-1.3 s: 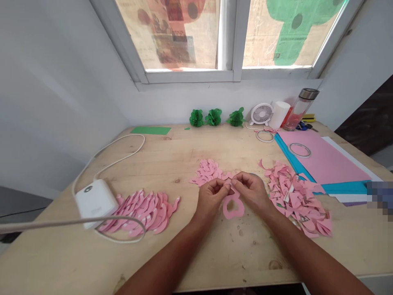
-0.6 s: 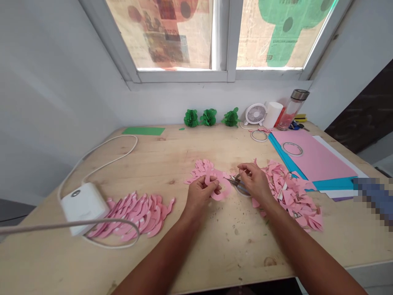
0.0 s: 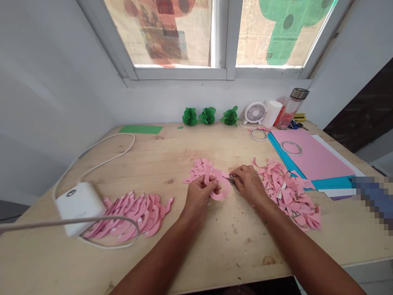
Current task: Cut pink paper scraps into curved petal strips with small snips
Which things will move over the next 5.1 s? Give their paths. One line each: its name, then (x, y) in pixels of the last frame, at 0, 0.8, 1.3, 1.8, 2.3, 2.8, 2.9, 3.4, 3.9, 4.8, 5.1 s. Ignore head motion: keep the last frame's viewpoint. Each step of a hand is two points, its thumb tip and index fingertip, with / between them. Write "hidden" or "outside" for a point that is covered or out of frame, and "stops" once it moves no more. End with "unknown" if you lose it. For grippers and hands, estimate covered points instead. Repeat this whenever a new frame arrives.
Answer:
curved pink paper cutout: (220, 186) (222, 187) (229, 193) (228, 194) (223, 188) (218, 183) (218, 183) (216, 182) stops
small metal snips: (234, 181) (232, 181) (234, 178) (234, 180) (237, 182) (241, 179) (242, 178) (247, 175) stops
left hand: (220, 181)/(217, 181) (222, 183)/(219, 183) (231, 190)/(228, 190) (232, 191)/(228, 192) (226, 185)/(223, 186) (221, 180)/(218, 181) (220, 181)/(219, 181) (216, 178)/(215, 179) (220, 180)/(221, 185) stops
right hand: (235, 178)/(230, 176) (234, 174)/(233, 178) (235, 174)/(234, 178) (236, 174)/(235, 177) (236, 171)/(236, 173) (227, 180)/(225, 182) stops

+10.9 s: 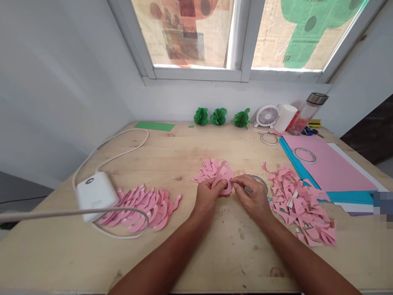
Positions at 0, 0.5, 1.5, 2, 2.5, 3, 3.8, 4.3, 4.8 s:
curved pink paper cutout: (225, 179) (226, 178) (226, 177) (226, 177) (233, 178) (230, 181) (238, 185) stops
left hand: (230, 182)/(230, 188) (231, 183)/(230, 187) (231, 185)/(229, 188) (230, 185)/(229, 188) (229, 179)/(231, 174) (232, 183)/(229, 186) (240, 193)/(238, 192) (236, 190)/(236, 188) (240, 197)/(238, 191)
right hand: (236, 186)/(229, 184) (237, 185)/(229, 183) (236, 186)/(229, 184) (237, 183)/(231, 181) (237, 182)/(237, 186) (236, 182)/(235, 188) (241, 178)/(242, 184) stops

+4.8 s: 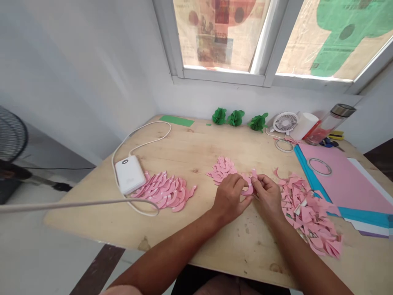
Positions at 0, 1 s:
curved pink paper cutout: (249, 186) (189, 202)
left hand: (250, 195)/(249, 189) (187, 214)/(186, 205)

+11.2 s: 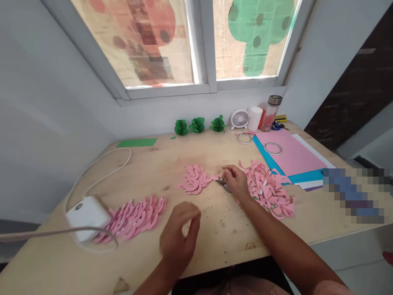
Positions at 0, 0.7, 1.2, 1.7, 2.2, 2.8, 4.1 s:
left hand: (196, 216)/(197, 212) (210, 184)/(213, 184) (214, 179)/(217, 178) (216, 181)/(220, 179) (217, 181)/(220, 179) (217, 181)/(219, 181) (215, 180)/(216, 182)
right hand: (226, 171)/(222, 170) (226, 173)/(223, 174) (226, 177)/(225, 180) stops

